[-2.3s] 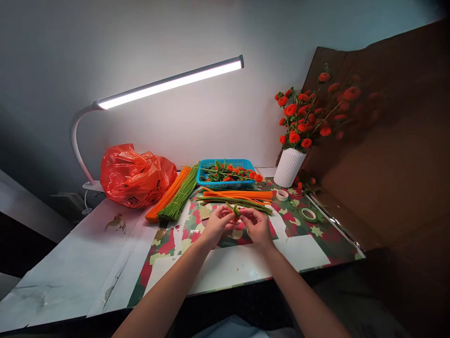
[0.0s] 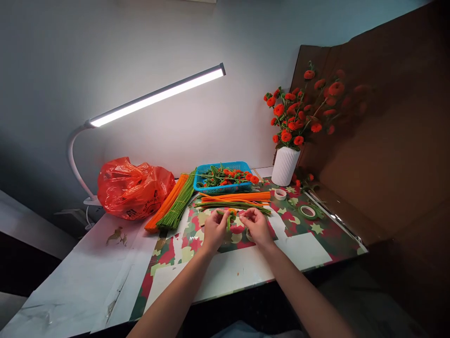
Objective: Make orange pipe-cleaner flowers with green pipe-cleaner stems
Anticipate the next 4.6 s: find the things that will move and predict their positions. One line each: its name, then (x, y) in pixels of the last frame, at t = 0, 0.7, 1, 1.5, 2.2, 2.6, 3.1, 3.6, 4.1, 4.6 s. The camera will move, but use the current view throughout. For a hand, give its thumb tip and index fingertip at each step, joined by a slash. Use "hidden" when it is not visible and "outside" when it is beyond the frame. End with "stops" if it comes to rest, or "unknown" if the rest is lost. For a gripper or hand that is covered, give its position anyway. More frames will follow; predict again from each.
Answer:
left hand: (232, 212)/(230, 218) (230, 211)/(229, 217) (231, 213)/(231, 217) (231, 211)/(230, 217) (229, 213)/(230, 217) (231, 212)/(229, 220) (238, 222)/(235, 221) (237, 219)/(236, 213) (235, 217)/(234, 211) (234, 214)/(228, 215)
right hand: (239, 217)/(245, 217) (232, 216)/(234, 221) (233, 215)/(236, 222) (236, 222)/(234, 220) (232, 216)/(235, 223) (235, 218)/(239, 223) (233, 213)/(232, 213) (240, 217)/(242, 224) (240, 214)/(238, 211) (241, 217)/(235, 217)

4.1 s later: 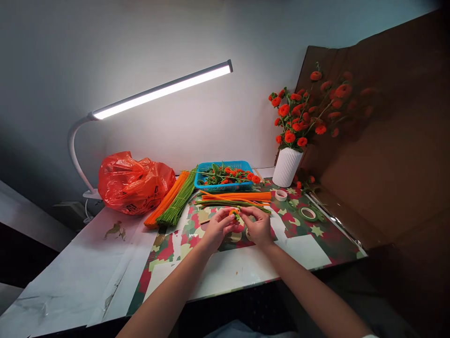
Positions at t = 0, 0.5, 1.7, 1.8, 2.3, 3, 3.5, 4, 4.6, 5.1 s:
right hand: (240, 213)/(238, 210) (241, 216)/(235, 216) (237, 218)/(237, 221) (236, 217)/(238, 221) (239, 214)/(239, 214) (238, 213)/(239, 218) (235, 212)/(238, 216) (237, 215)/(232, 209) (237, 217)/(235, 220) (240, 221)/(241, 224)

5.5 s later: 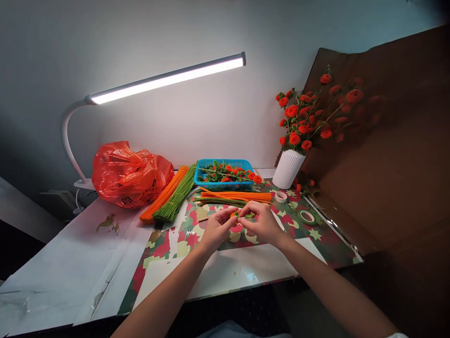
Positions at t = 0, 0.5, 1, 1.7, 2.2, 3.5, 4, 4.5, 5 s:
orange pipe-cleaner flower with green stem: (236, 216) (239, 218) (239, 223) (236, 227) (237, 216) (240, 223) stops
left hand: (240, 218)/(240, 210) (241, 219)/(243, 212) (238, 216)/(243, 217) (237, 215)/(239, 226) (244, 222)/(242, 212) (244, 222)/(242, 221) (240, 221)/(239, 223) stops
right hand: (240, 217)/(241, 220) (244, 217)/(241, 218) (246, 219)/(243, 220) (243, 224)/(241, 220) (242, 215)/(242, 213) (244, 217)/(246, 222) (242, 220)/(248, 229) stops

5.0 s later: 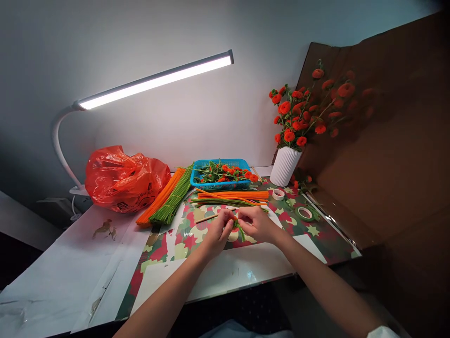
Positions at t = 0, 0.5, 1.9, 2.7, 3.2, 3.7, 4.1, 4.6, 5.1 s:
left hand: (233, 220)/(234, 221) (231, 214)/(232, 219) (237, 221)/(234, 224) (237, 220)/(237, 212) (239, 224)/(241, 218) (235, 217)/(236, 211) (239, 221)/(239, 214) stops
right hand: (241, 222)/(246, 227) (237, 218)/(234, 218) (238, 222)/(236, 227) (238, 221)/(240, 226) (238, 220)/(247, 227) (240, 219)/(242, 227) (239, 217)/(242, 227) (239, 220)/(237, 220) (240, 220)/(237, 221)

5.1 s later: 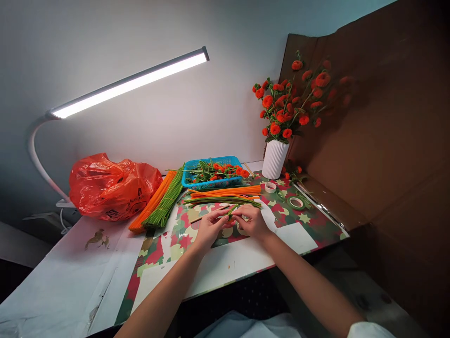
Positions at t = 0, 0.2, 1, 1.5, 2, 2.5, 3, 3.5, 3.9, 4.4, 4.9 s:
left hand: (230, 217)/(232, 211) (230, 216)/(232, 211) (232, 218)/(232, 218) (230, 216)/(227, 219) (229, 215)/(227, 219) (228, 213)/(225, 217) (235, 222)/(234, 218) (234, 222)/(234, 217) (233, 222)/(234, 219) (231, 222)/(232, 221) (230, 218)/(231, 224)
right hand: (233, 215)/(230, 217) (232, 216)/(231, 217) (230, 217)/(242, 224) (233, 217)/(238, 225) (234, 216)/(236, 223) (233, 214)/(236, 221) (234, 218)/(239, 223) (230, 217)/(232, 220) (231, 216)/(231, 219) (231, 219)/(226, 217) (230, 218)/(228, 210)

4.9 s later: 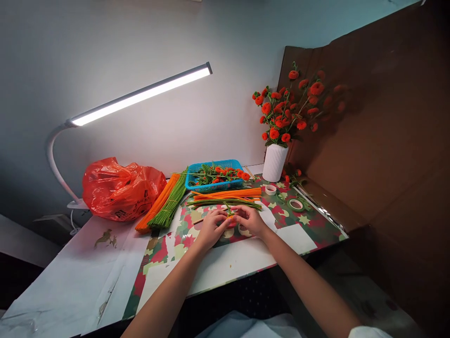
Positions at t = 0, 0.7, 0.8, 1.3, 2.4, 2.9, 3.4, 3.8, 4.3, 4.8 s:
left hand: (231, 219)/(232, 225) (230, 217)/(232, 215) (229, 216)/(232, 215) (230, 215)/(230, 211) (229, 217)/(228, 212) (227, 223)/(230, 224) stops

